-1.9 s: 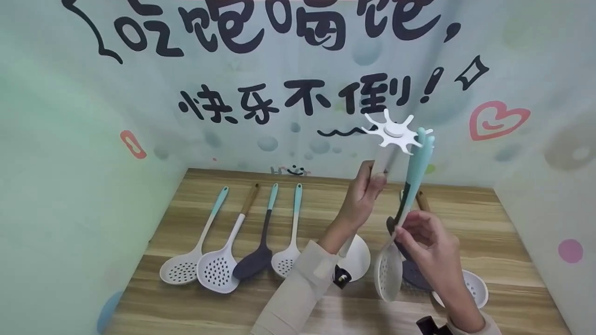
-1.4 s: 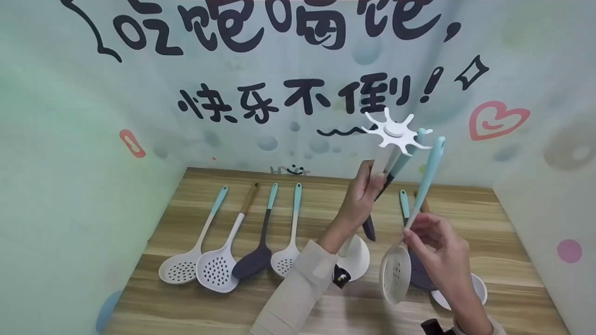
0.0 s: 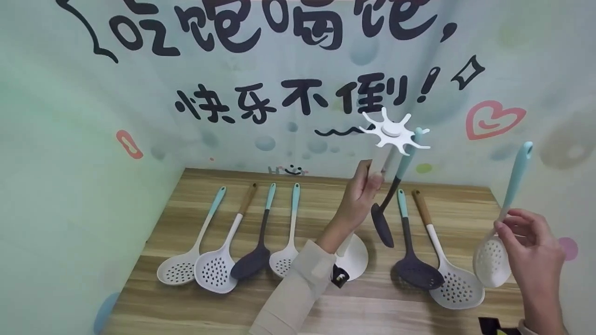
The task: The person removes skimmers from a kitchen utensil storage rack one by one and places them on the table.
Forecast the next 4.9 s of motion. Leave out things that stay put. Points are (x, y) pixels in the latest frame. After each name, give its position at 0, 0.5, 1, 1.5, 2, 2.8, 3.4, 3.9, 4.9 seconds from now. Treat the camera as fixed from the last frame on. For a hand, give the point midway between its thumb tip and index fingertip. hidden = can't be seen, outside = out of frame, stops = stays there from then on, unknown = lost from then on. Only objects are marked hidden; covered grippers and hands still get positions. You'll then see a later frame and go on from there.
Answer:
white skimmer with teal handle: (501, 219) (513, 229) (504, 237) (489, 239) (481, 238) (471, 240) (466, 246) stops
right hand: (501, 211) (513, 218) (500, 229) (489, 230) (479, 232) (472, 239) (462, 240) (456, 228) (395, 196)

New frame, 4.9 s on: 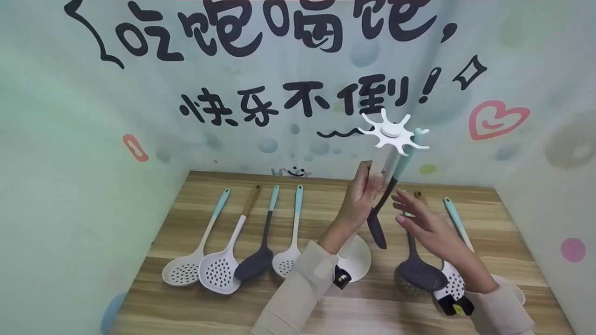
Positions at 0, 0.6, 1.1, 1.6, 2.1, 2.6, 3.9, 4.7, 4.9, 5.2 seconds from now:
dark gray skimmer with teal handle: (389, 190) (389, 190) (388, 200) (391, 207) (396, 205) (402, 206) (467, 202) (535, 220) (539, 229) (545, 242)
right hand: (397, 197) (386, 197) (382, 205) (386, 210) (390, 209) (398, 208) (461, 202) (535, 214) (539, 222) (547, 235)

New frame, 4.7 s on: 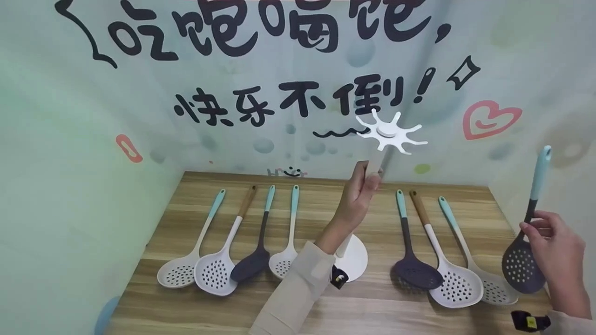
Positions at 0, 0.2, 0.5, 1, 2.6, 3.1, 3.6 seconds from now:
dark gray skimmer with teal handle: (528, 218) (532, 227) (538, 240) (531, 244) hidden (490, 244) (491, 245)
right hand: (527, 212) (532, 219) (539, 233) (531, 237) unknown

